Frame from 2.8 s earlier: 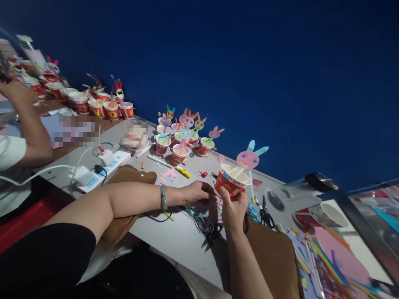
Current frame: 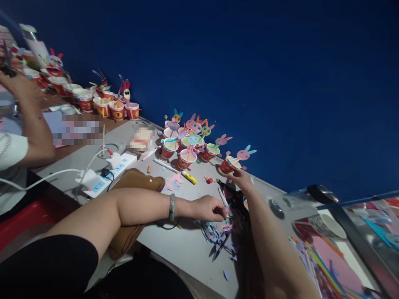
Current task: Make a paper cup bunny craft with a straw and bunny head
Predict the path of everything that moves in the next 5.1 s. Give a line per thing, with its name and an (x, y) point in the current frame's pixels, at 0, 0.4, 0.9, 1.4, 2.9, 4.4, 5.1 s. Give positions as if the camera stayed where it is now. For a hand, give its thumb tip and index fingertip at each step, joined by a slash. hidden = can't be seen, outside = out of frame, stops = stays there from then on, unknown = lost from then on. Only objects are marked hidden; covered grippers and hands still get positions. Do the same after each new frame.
left hand: (222, 220)/(225, 220) (222, 221)/(225, 220) (221, 220)/(224, 220) (222, 219)/(225, 219) (214, 214)/(214, 216) (230, 288)/(229, 281) (219, 288)/(224, 249)
right hand: (226, 173)/(230, 171) (231, 171)/(239, 166) (229, 166)/(229, 166) (229, 166)/(232, 162) outside outside outside

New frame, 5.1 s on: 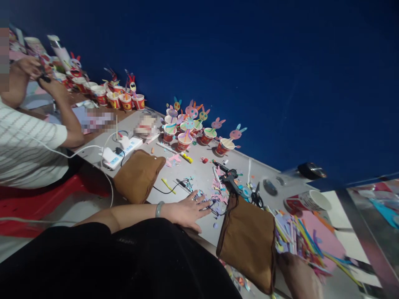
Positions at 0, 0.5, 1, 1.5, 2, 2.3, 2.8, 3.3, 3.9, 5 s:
lavender paper sheet: (284, 235) (284, 235) (291, 250) (289, 247) (302, 240) (309, 234) (327, 234) (271, 201) (201, 176) (208, 171)
left hand: (202, 232)/(211, 210) (192, 224)/(201, 204) (181, 206)/(185, 198) (190, 199)/(186, 195) (197, 195)/(197, 194) (195, 191)/(192, 193) (193, 187)/(189, 189) (190, 198)/(187, 195) (200, 173)/(197, 172) (199, 174)/(195, 178)
right hand: (277, 253)/(278, 264) (282, 254)/(285, 259) (292, 252)/(295, 256) (290, 252)/(293, 255) (320, 251)/(321, 257) (343, 264)/(346, 265) (355, 273)/(359, 277) (263, 221)/(271, 220) (203, 199)/(199, 196) (216, 180)/(214, 182)

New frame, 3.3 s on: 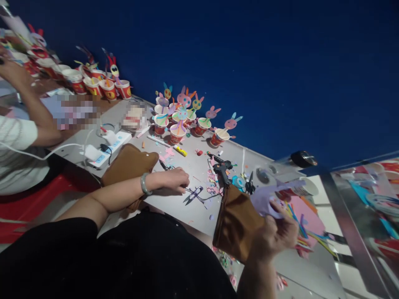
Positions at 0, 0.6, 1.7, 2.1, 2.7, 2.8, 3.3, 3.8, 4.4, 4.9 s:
lavender paper sheet: (271, 198) (198, 173) (205, 167) (235, 170) (190, 169) (179, 168) (185, 171) (191, 173) stops
small round translucent cap: hidden hidden hidden hidden hidden hidden hidden hidden (239, 182) (214, 180)
small black thread snips: (193, 196) (193, 196) (193, 196) (193, 196) (193, 196) (193, 196) (198, 204) stops
left hand: (185, 193)/(183, 190) (195, 167)/(192, 165) (194, 168)/(190, 172) (186, 172)/(188, 170) (169, 184)/(164, 184) (171, 183)/(166, 184) (182, 182)/(187, 178) (188, 187)/(186, 180) (183, 187)/(177, 185) (188, 186)/(188, 184)
right hand: (258, 212)/(265, 211) (199, 193)/(194, 191) (211, 173)/(209, 175) (237, 176)/(235, 177) (197, 175)/(201, 168) (196, 176)/(203, 168) (200, 196)/(198, 198) (234, 183)/(235, 180) (240, 180)/(242, 183) (217, 181)/(216, 182)

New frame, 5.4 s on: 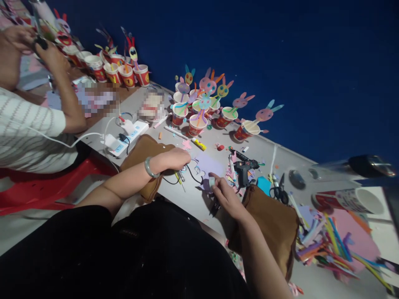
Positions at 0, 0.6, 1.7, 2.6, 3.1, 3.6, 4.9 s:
lavender paper sheet: (210, 169) (210, 169) (212, 187) stops
small round translucent cap: (213, 181) (217, 188) (212, 169) (211, 168) stops
left hand: (182, 162)/(181, 165) (192, 185)/(199, 176) (201, 187)/(202, 175) (200, 172)/(195, 176) (197, 170)/(195, 173) (197, 170)/(195, 172) (198, 171)/(206, 168)
right hand: (213, 185)/(215, 188) (218, 192)/(220, 195) (210, 174)/(212, 164) (208, 173)/(214, 160) (208, 172)/(214, 160) (208, 172)/(212, 161) (209, 172)/(218, 158)

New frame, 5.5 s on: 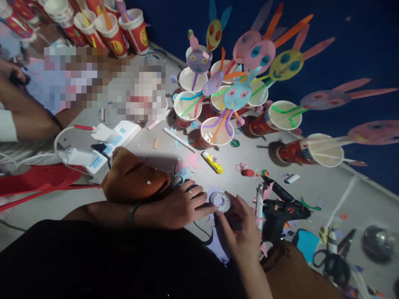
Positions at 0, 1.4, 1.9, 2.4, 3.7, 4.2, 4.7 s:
left hand: (200, 211)/(216, 205) (203, 213)/(211, 204) (203, 219)/(216, 203) (206, 233)/(213, 208) (211, 227)/(216, 205) unknown
right hand: (219, 211)/(234, 193) (216, 210)/(228, 192) (215, 209)/(229, 190) (217, 208)/(229, 189) (245, 267)/(245, 251) (178, 196)/(180, 193) (168, 181)/(177, 182)

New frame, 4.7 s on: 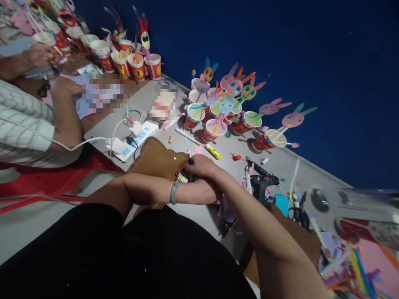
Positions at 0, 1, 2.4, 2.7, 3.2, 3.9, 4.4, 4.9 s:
black pen: (188, 157) (264, 167) (216, 161) (217, 159) (224, 158) (237, 164) (246, 179) (240, 200)
right hand: (184, 167)/(191, 168) (268, 170)/(260, 166) (212, 166)/(214, 173) (213, 165)/(215, 172) (219, 160)/(220, 166) (234, 163)/(232, 168) (241, 176)/(238, 177) (234, 195)/(231, 192)

